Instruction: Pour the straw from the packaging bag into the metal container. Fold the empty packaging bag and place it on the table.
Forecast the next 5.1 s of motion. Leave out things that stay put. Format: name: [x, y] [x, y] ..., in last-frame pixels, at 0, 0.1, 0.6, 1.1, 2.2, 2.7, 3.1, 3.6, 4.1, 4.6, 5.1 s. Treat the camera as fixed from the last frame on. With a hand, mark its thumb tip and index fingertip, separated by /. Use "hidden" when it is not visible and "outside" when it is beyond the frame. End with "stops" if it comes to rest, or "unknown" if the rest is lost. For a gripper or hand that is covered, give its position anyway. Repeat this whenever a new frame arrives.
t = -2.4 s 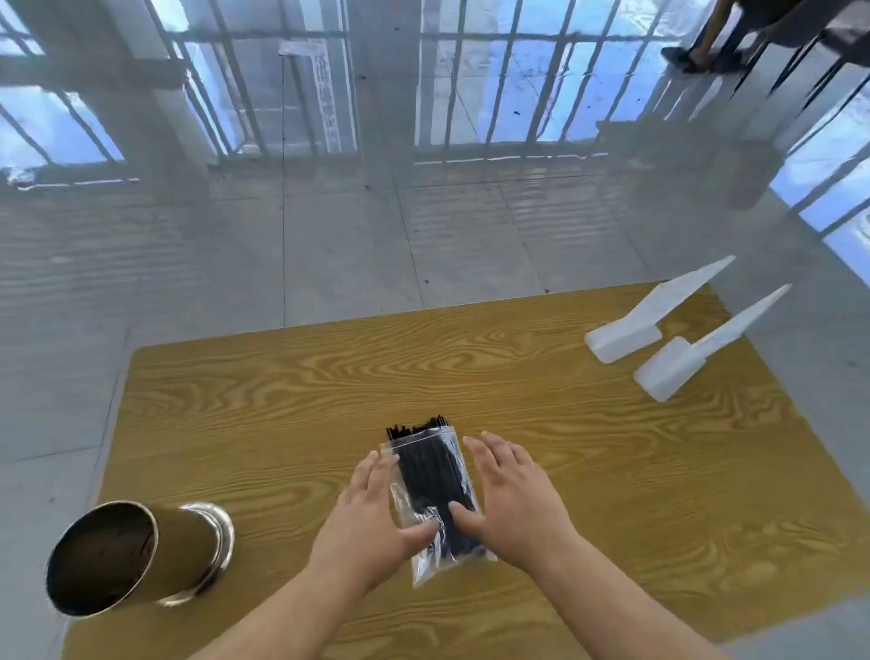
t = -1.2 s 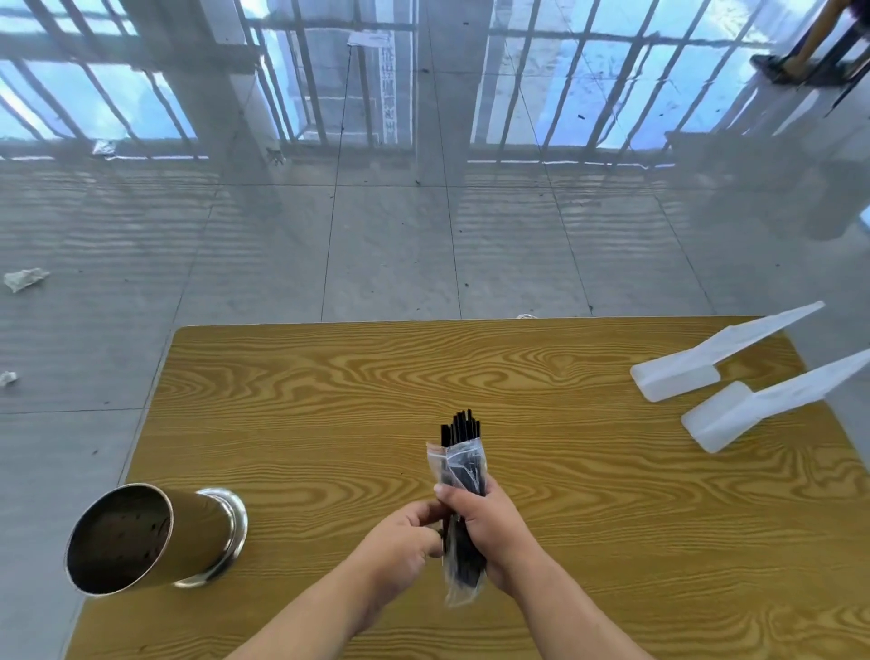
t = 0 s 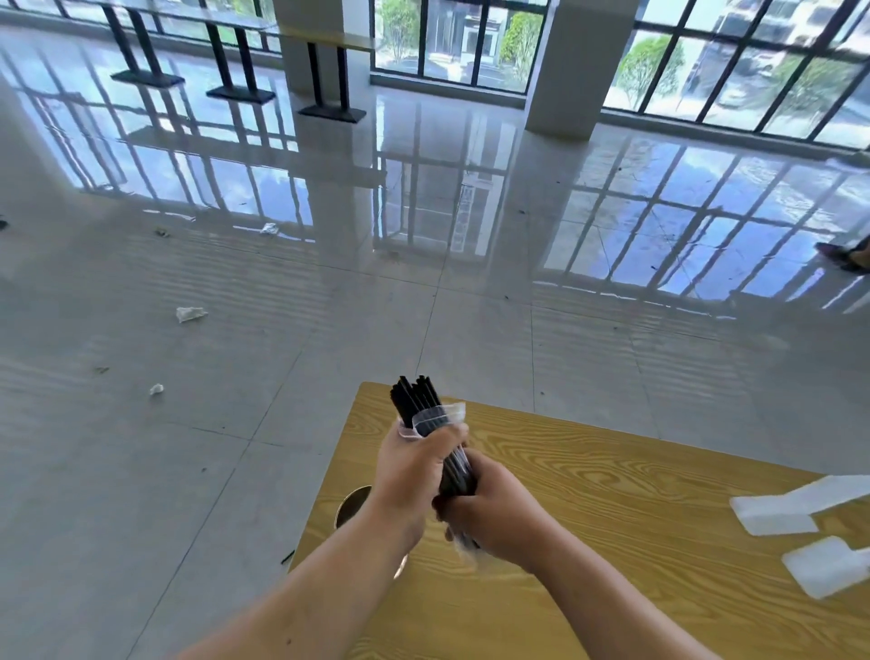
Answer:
clear plastic bag: [454, 479] [447, 470] [443, 464] [447, 523] [450, 531] [451, 530] [452, 530] [489, 526] [525, 549] [549, 561] [567, 573]
bunch of black straws: [440, 449] [430, 441] [413, 443] [404, 516] [400, 526] [390, 528] [372, 517] stops
left hand: [459, 435]/[452, 434] [451, 424]/[442, 426] [431, 447]/[432, 449] [421, 503]/[445, 524] [428, 513]/[457, 541] [427, 515]/[458, 545] [429, 513]/[451, 551] [492, 520]/[494, 538] [557, 546]/[567, 543] [578, 542]/[578, 537] [555, 524]/[544, 510]
right hand: [440, 511]/[433, 485] [430, 507]/[424, 482] [423, 510]/[408, 491] [441, 559]/[432, 536] [449, 566]/[448, 541] [450, 569]/[451, 542] [448, 570]/[452, 529] [478, 571]/[499, 532] [576, 573]/[575, 566] [636, 602]/[636, 594] [636, 592]/[631, 587]

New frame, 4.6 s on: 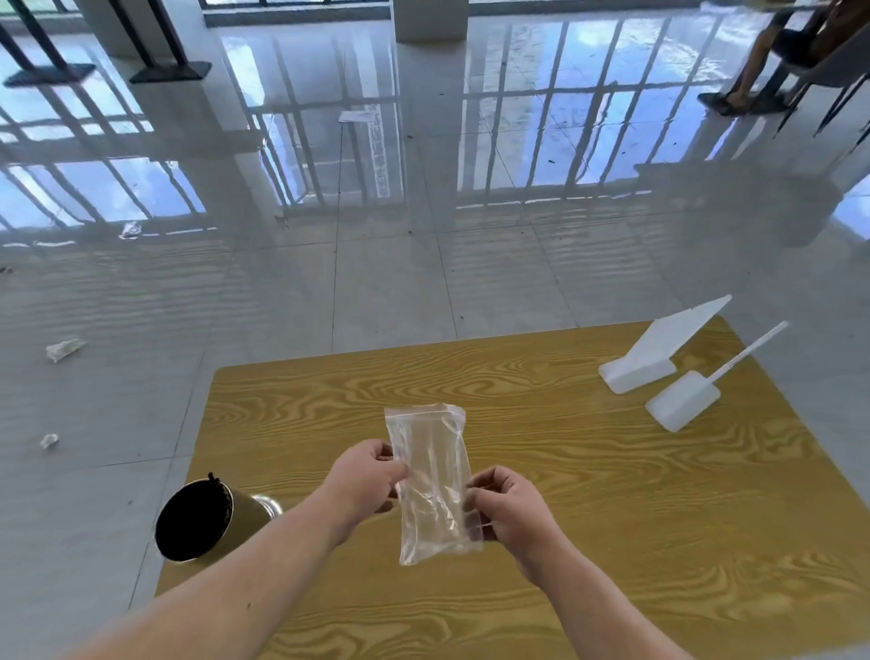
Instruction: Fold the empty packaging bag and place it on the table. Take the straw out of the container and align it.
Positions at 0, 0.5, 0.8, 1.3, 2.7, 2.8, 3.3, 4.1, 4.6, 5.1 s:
clear plastic bag: [434, 483] [459, 480] [442, 490] stops
bunch of black straws: [197, 514] [197, 514] [197, 514] [206, 512] [366, 476] [365, 475] [368, 474] [346, 459] [354, 432] [362, 425]
round metal container: [213, 520] [213, 520] [213, 520] [223, 533] [366, 507] stops
left hand: [404, 468]/[408, 462] [378, 459]/[370, 448] [313, 443]/[302, 418] [166, 498]/[188, 456] [342, 472]/[339, 464] [352, 457]/[349, 455] [360, 455]/[359, 443] [339, 430]/[331, 435] [347, 403]/[347, 403] [355, 375]/[358, 388]
right hand: [468, 504]/[468, 496] [482, 492]/[480, 487] [382, 479]/[385, 460] [225, 528]/[244, 484] [374, 455]/[374, 451] [375, 456]/[375, 452] [379, 453]/[375, 452] [343, 448]/[352, 430] [333, 437]/[328, 448] [338, 402]/[325, 411]

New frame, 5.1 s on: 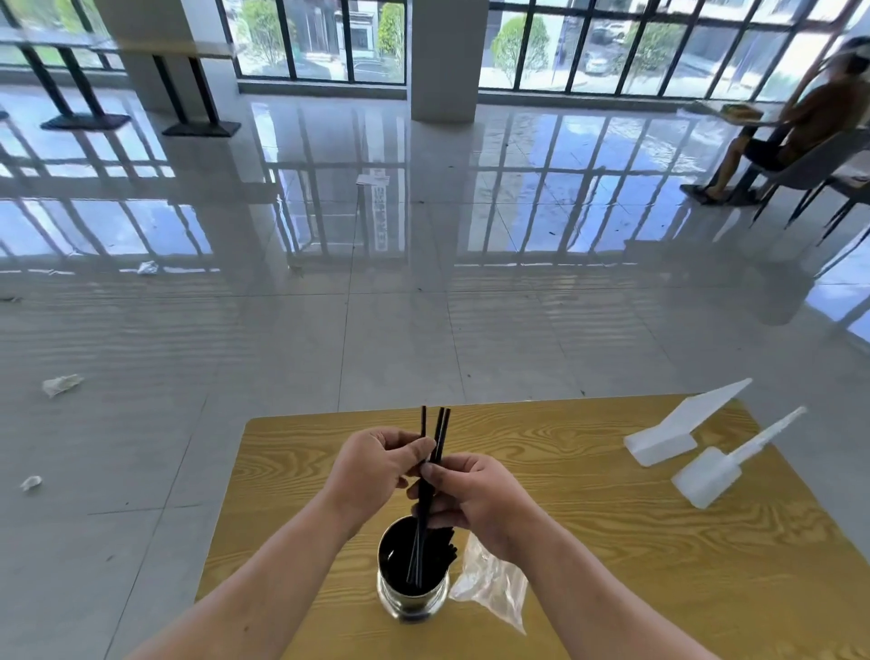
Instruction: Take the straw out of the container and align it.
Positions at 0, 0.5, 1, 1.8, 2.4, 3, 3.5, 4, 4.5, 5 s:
bunch of black straws: [428, 490] [436, 494] [433, 495] [433, 425] [425, 499] [414, 486] [412, 542] [420, 544] stops
left hand: [430, 440]/[432, 453] [438, 441]/[439, 451] [420, 440]/[420, 455] [416, 438]/[411, 483] [440, 446]/[437, 465] [425, 468]/[415, 476] [402, 529]/[384, 548] [408, 537]/[399, 516] [435, 518]/[428, 500] [426, 502]/[425, 499]
right hand: [419, 467]/[406, 475] [424, 466]/[414, 475] [424, 472]/[410, 474] [420, 427]/[412, 431] [410, 487]/[401, 488] [409, 481]/[413, 499] [443, 492]/[437, 496] [445, 494]/[445, 498] [473, 506]/[470, 507] [474, 504]/[469, 505]

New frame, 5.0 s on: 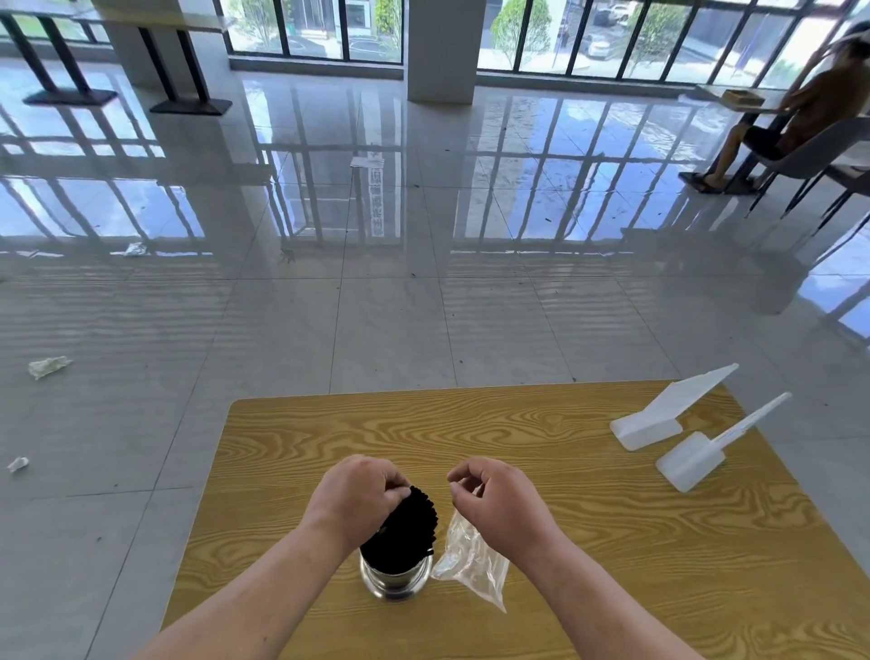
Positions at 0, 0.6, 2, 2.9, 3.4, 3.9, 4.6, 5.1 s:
bunch of black straws: [404, 525] [409, 530] [404, 448] [409, 484] [415, 488] [415, 474] stops
left hand: [406, 483]/[405, 480] [427, 504]/[427, 482] [401, 391]/[398, 358] [414, 428]/[412, 437] [417, 430]/[424, 436] [416, 417]/[416, 431] [419, 417]/[421, 442] [413, 414]/[417, 436]
right hand: [453, 485]/[448, 485] [461, 497]/[456, 494] [385, 441]/[382, 454] [396, 448]/[361, 473] [399, 451]/[375, 475] [397, 445]/[368, 467] [398, 440]/[372, 456] [399, 445]/[374, 461]

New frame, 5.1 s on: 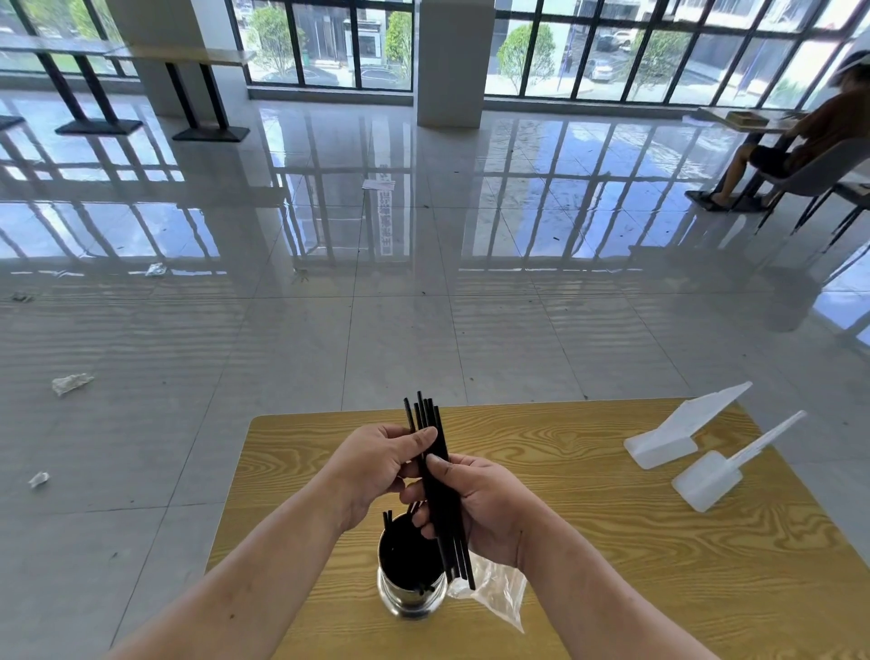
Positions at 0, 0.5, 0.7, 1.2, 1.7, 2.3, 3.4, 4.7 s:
bunch of black straws: [443, 490] [474, 473] [479, 461] [482, 471] [469, 479] [464, 511] [460, 494] [456, 496]
left hand: [435, 430]/[438, 452] [436, 398]/[447, 396] [467, 465]/[487, 444] [467, 495]/[487, 485] [416, 397]/[420, 401] [377, 347]/[382, 349] [412, 378]/[418, 361] [446, 420]/[447, 433]
right hand: [422, 460]/[398, 476] [460, 445]/[444, 454] [460, 410]/[446, 445] [451, 433]/[439, 458] [440, 442]/[435, 459] [430, 483]/[432, 501] [428, 466]/[424, 477] [425, 467]/[406, 480]

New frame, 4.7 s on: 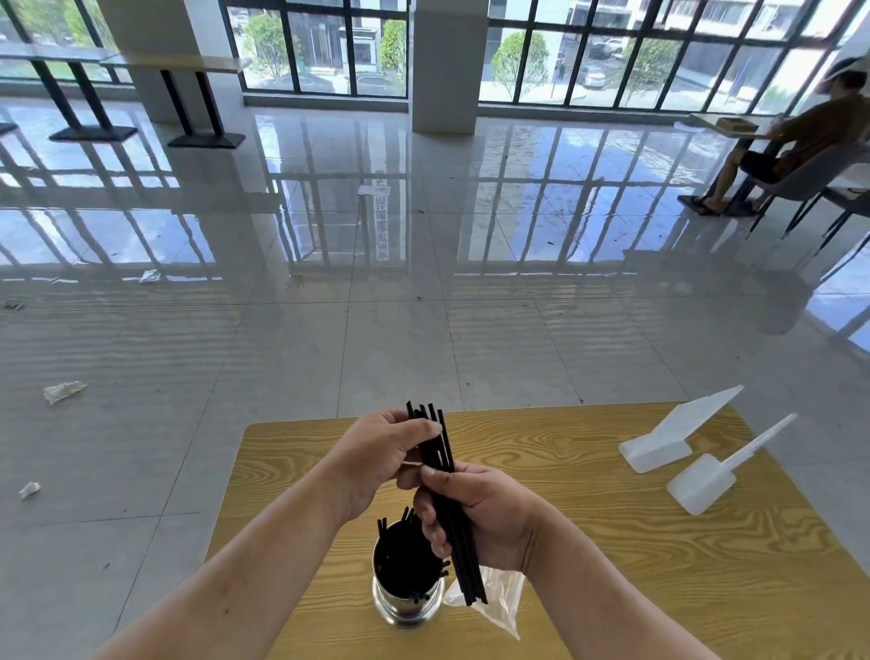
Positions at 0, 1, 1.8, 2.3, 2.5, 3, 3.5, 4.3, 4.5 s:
bunch of black straws: [449, 504] [480, 470] [454, 497] [449, 500] [448, 502] [449, 502] [435, 453] [408, 552] [411, 549]
left hand: [439, 427]/[439, 440] [473, 501]/[477, 488] [405, 385]/[424, 380] [447, 419]/[451, 435] [446, 420]/[452, 436] [449, 418]/[457, 434] [444, 411]/[455, 426] [427, 494]/[422, 479] [408, 479]/[406, 480]
right hand: [417, 474]/[398, 487] [458, 425]/[456, 451] [422, 467]/[416, 476] [423, 459]/[402, 472] [423, 461]/[398, 468] [425, 463]/[398, 468] [419, 442]/[416, 462] [398, 524]/[398, 522] [426, 481]/[428, 473]

